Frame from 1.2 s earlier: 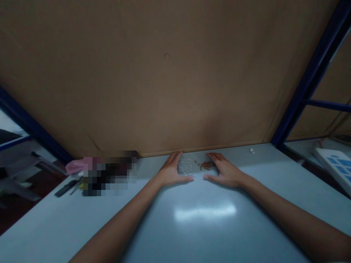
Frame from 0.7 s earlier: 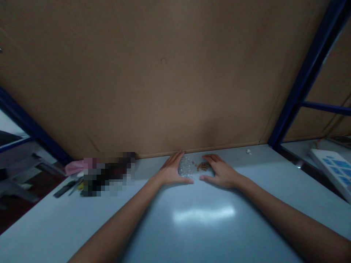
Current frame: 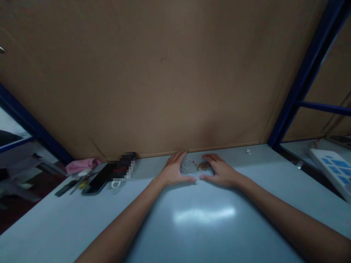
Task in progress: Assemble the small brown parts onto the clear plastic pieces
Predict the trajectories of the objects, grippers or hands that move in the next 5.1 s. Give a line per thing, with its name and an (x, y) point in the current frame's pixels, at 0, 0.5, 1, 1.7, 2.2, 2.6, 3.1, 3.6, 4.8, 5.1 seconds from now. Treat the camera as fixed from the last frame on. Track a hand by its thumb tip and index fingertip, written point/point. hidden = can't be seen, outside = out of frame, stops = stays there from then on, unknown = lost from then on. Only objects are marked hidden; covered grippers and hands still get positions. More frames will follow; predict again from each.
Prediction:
left hand: (195, 182)/(188, 151) (192, 183)/(185, 151) (180, 182)/(171, 158) (182, 182)/(173, 160) stops

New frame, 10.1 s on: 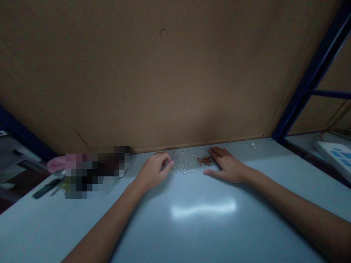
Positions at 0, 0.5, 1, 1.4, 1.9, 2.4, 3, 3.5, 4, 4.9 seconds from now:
clear plastic piece: hidden hidden hidden (190, 167) (191, 168) (194, 171) (195, 172) (196, 175) (195, 174) (167, 159)
small brown part: hidden hidden hidden hidden (207, 164) (198, 170) (198, 171) (197, 174) (196, 172) (167, 159)
left hand: (174, 163)/(171, 164) (173, 169)/(171, 170) (174, 161)/(172, 161) (190, 170)/(191, 167) (191, 171)/(191, 168) (195, 175)/(196, 170) (196, 176)/(197, 171) (197, 178)/(199, 175) (197, 179)/(198, 172) (167, 160)/(168, 159)
right hand: (206, 173)/(209, 151) (206, 172)/(208, 151) (208, 164)/(209, 162) (210, 164)/(209, 166) (210, 162)/(209, 164) (200, 173)/(198, 171) (200, 171)/(198, 172) (201, 174)/(197, 173) (201, 175)/(196, 172) (210, 163)/(205, 163)

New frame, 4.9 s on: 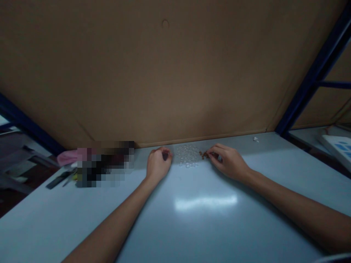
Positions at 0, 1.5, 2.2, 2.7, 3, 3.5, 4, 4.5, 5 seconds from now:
clear plastic piece: hidden (192, 165) (196, 162) (197, 163) (198, 164) (194, 160) (164, 151) (169, 152) (172, 152)
small brown part: hidden (204, 157) (199, 161) (198, 162) (198, 163) (194, 160) (164, 151) (169, 151) (172, 151)
left hand: (170, 154)/(170, 153) (193, 169)/(189, 165) (198, 167)/(199, 161) (198, 168)/(199, 162) (199, 168)/(200, 164) (194, 165)/(194, 160) (162, 149)/(161, 151) (167, 149)/(167, 154) (169, 149)/(170, 153)
right hand: (212, 156)/(207, 156) (207, 161)/(204, 161) (200, 163)/(200, 162) (200, 164)/(201, 163) (200, 165)/(201, 164) (202, 162)/(200, 154) (212, 153)/(209, 146) (215, 151)/(212, 146) (215, 151)/(212, 148)

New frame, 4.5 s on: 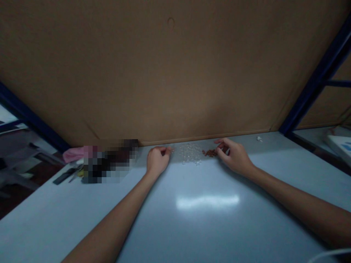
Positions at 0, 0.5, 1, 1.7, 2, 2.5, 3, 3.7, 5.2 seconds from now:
small brown part: hidden hidden hidden hidden hidden hidden (208, 156) (203, 162) (202, 162)
left hand: (170, 148)/(170, 152) (172, 147)/(172, 152) (199, 169)/(203, 161) (197, 168)/(198, 166) (199, 170)/(198, 168) (201, 173)/(198, 170) (201, 170)/(197, 166) (205, 170)/(201, 164) (205, 168)/(204, 164)
right hand: (218, 150)/(215, 145) (218, 150)/(215, 146) (213, 160)/(207, 158) (214, 157)/(209, 156) (214, 157)/(208, 156) (213, 157)/(210, 156) (212, 157)/(210, 158) (207, 163)/(204, 164) (205, 162)/(203, 164)

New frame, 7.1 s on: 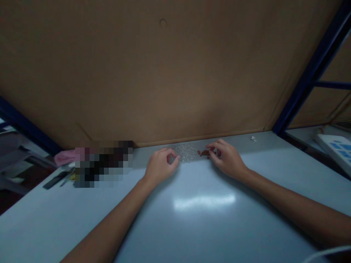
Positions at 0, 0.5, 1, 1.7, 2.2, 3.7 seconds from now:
clear plastic piece: hidden (182, 162) (181, 162) (196, 164) (196, 163) (197, 168)
small brown part: hidden hidden (207, 157) (197, 160) (197, 160) (199, 168)
left hand: (178, 158)/(175, 159) (182, 164)/(179, 163) (181, 163)/(178, 165) (197, 168)/(196, 166) (197, 167)/(196, 166) (199, 172)/(200, 171)
right hand: (212, 153)/(206, 149) (211, 155)/(205, 154) (210, 158)/(208, 158) (200, 163)/(199, 162) (199, 162)/(196, 162) (201, 166)/(200, 170)

